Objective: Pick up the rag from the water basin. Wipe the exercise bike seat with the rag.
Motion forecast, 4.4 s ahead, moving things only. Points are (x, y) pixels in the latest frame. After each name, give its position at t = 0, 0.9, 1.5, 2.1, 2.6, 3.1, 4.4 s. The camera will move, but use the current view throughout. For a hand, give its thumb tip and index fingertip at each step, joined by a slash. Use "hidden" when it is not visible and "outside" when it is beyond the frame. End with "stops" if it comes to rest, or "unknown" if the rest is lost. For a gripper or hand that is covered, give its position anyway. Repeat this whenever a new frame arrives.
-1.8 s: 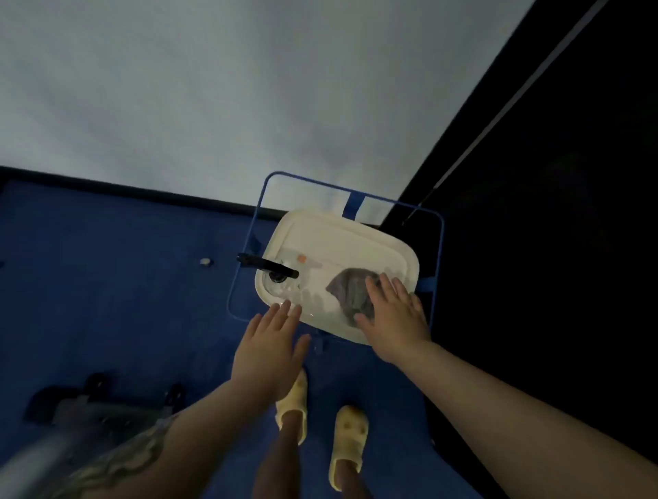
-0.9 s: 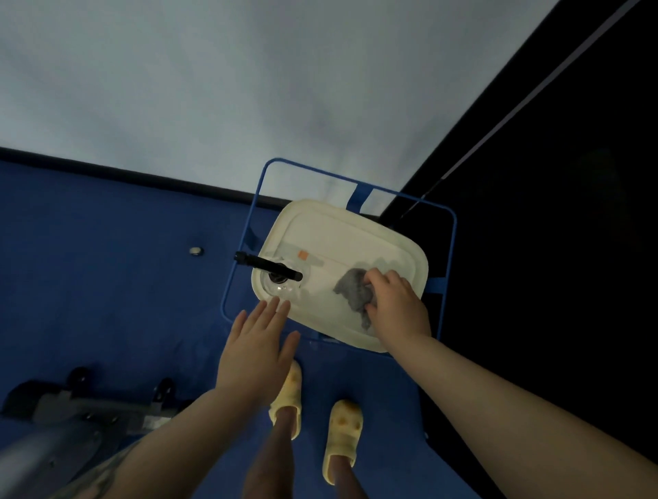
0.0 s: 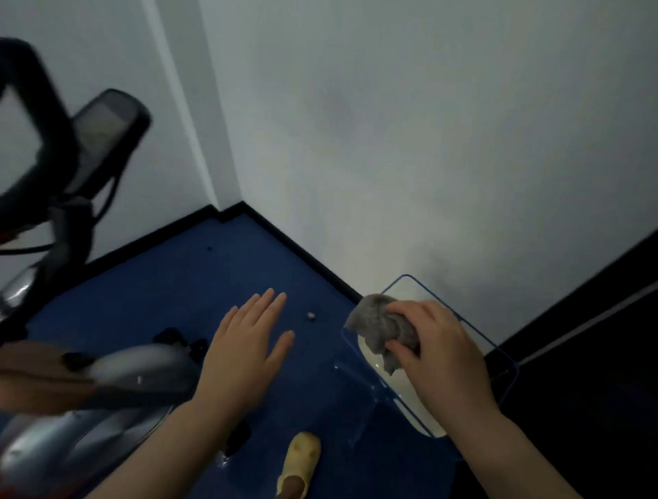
gray rag: (379, 325) outside hidden hidden outside outside outside
right hand: (390, 342)/(386, 309) outside unknown

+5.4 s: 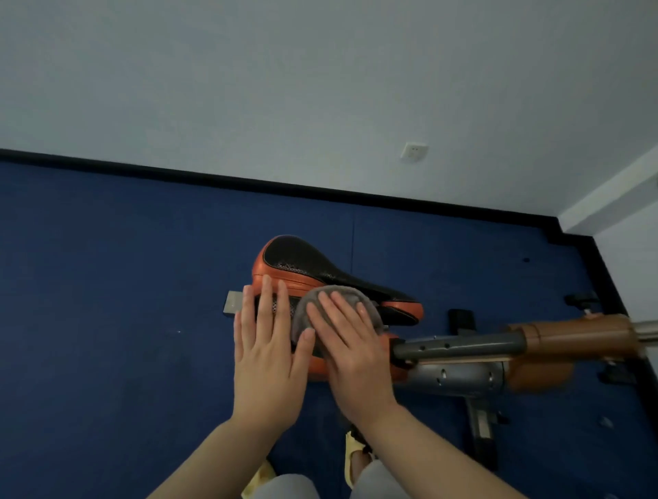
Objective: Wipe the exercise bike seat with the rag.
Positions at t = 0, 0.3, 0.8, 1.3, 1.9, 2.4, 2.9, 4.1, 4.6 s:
gray rag: (327, 309) (351, 310) (305, 303) (376, 308) (330, 289) (331, 288) (324, 289) (282, 279) (276, 276)
left hand: (307, 327)/(277, 281) (278, 336)/(258, 288) (277, 340)/(255, 295) (293, 286)/(266, 253) (266, 278)/(257, 261) (270, 280)/(257, 260) (266, 278)/(256, 258) (255, 288)/(252, 277) (255, 291)/(255, 276)
right hand: (323, 337)/(317, 303) (348, 335)/(341, 301) (282, 338)/(272, 300) (388, 314)/(383, 282) (328, 284)/(324, 243) (335, 285)/(314, 250) (332, 289)/(309, 256) (277, 263)/(250, 247) (269, 255)/(246, 236)

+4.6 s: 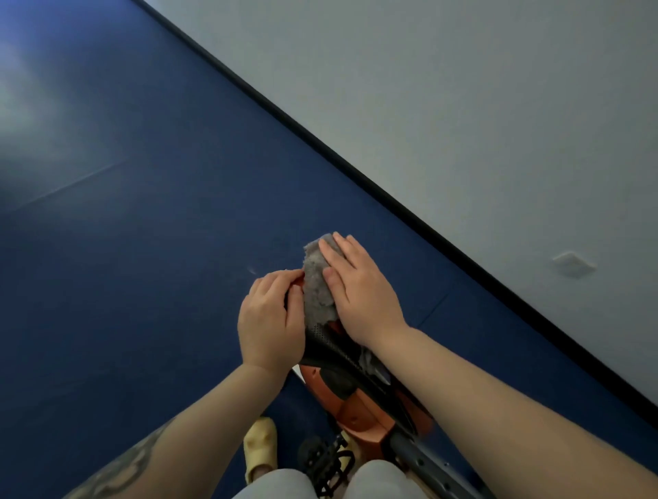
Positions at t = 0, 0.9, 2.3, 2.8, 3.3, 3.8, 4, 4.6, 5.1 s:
gray rag: (321, 286) (331, 289) (368, 351) (368, 349) (397, 365) (365, 353) (374, 362) (370, 329) (366, 315)
left hand: (294, 285)/(305, 274) (295, 285)/(308, 275) (284, 307)/(298, 275) (276, 302)/(295, 276) (294, 295)/(302, 264) (337, 275)/(340, 247) (336, 280)/(340, 253) (319, 279)/(329, 255) (315, 280)/(325, 259)
right hand: (327, 265)/(323, 236) (338, 277)/(331, 244) (348, 379)/(354, 335) (306, 365)/(294, 317) (335, 359)/(342, 313) (370, 352)/(384, 312) (378, 370)/(390, 322) (377, 338)/(382, 297) (373, 306)/(370, 272)

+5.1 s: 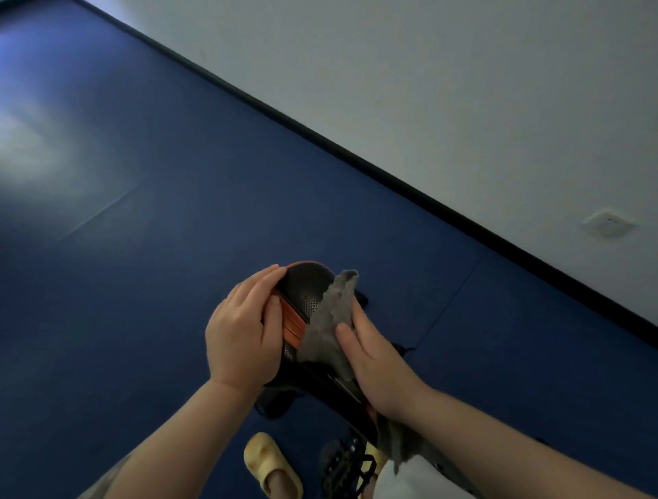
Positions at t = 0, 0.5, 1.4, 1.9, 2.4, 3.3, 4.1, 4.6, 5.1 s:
gray rag: (330, 327) (345, 347) (333, 340) (346, 349) (378, 368) (395, 407) (330, 398) (342, 407) (342, 402)
left hand: (270, 295)/(282, 270) (268, 295)/(280, 271) (271, 296)/(281, 271) (297, 316)/(325, 280) (305, 325)/(341, 303) (302, 320)/(339, 301) (301, 318)/(340, 303) (295, 314)/(341, 310) (321, 304)/(340, 317)
right hand: (336, 316)/(331, 278) (351, 338)/(331, 318) (342, 332)/(329, 309) (356, 341)/(354, 335) (403, 366)/(387, 395) (395, 411)/(434, 475) (322, 382)/(355, 395) (329, 372)/(350, 388) (319, 369)/(354, 425)

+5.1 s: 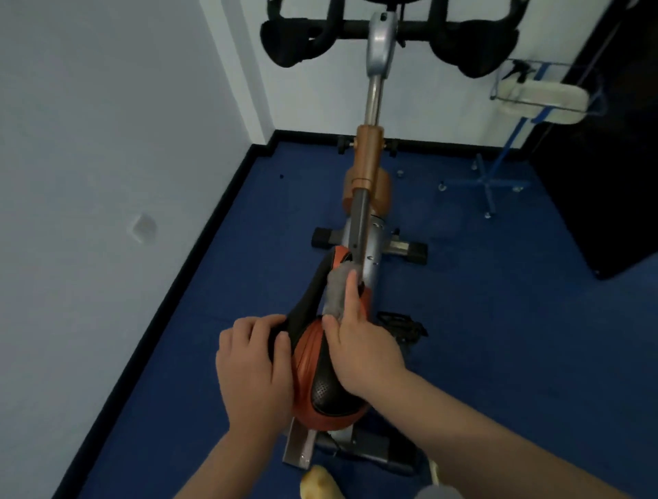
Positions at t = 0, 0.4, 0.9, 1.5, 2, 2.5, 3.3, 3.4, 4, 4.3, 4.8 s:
gray rag: (340, 288) (333, 315) (335, 336) (342, 364) (353, 355) (334, 394) (323, 389) (319, 395) (334, 395) (323, 409) (300, 435)
left hand: (280, 333)/(284, 320) (290, 337)/(294, 319) (288, 341)/(296, 324) (298, 344)/(317, 316) (304, 345)/(336, 325) (301, 340)/(336, 327) (305, 336)/(336, 328) stops
right hand: (330, 315)/(348, 276) (342, 321)/(351, 292) (334, 351)/(343, 311) (355, 382)/(378, 353) (364, 367)/(377, 349) (302, 395)/(351, 431) (308, 400)/(349, 392) (289, 395)/(335, 399) (308, 390)/(361, 409) (288, 388)/(340, 425) (254, 385)/(306, 427)

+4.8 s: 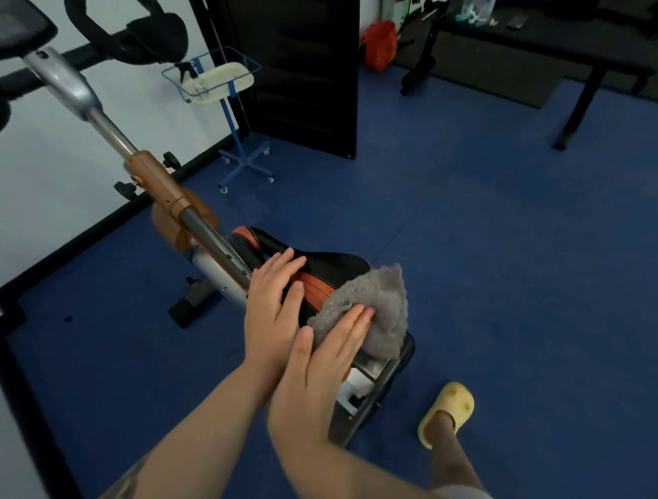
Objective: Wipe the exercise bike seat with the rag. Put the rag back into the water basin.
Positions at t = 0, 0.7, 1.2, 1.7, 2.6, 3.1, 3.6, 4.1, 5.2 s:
gray rag: (370, 307) (337, 276) (359, 297) (385, 263) (525, 95) (523, 32) (424, 9) (367, 5) (252, 9)
left hand: (294, 279)/(305, 255) (297, 278)/(304, 252) (293, 276)/(292, 250) (315, 275)/(276, 265) (468, 76)/(432, 72) (470, 15)/(438, 16) (378, 2)/(357, 5) outside (219, 1)/(212, 7)
right hand: (312, 330)/(366, 305) (344, 278)/(341, 250) (344, 247)/(329, 257) (356, 244)/(354, 252) (510, 49)/(496, 54) outside outside outside outside/(239, 2)

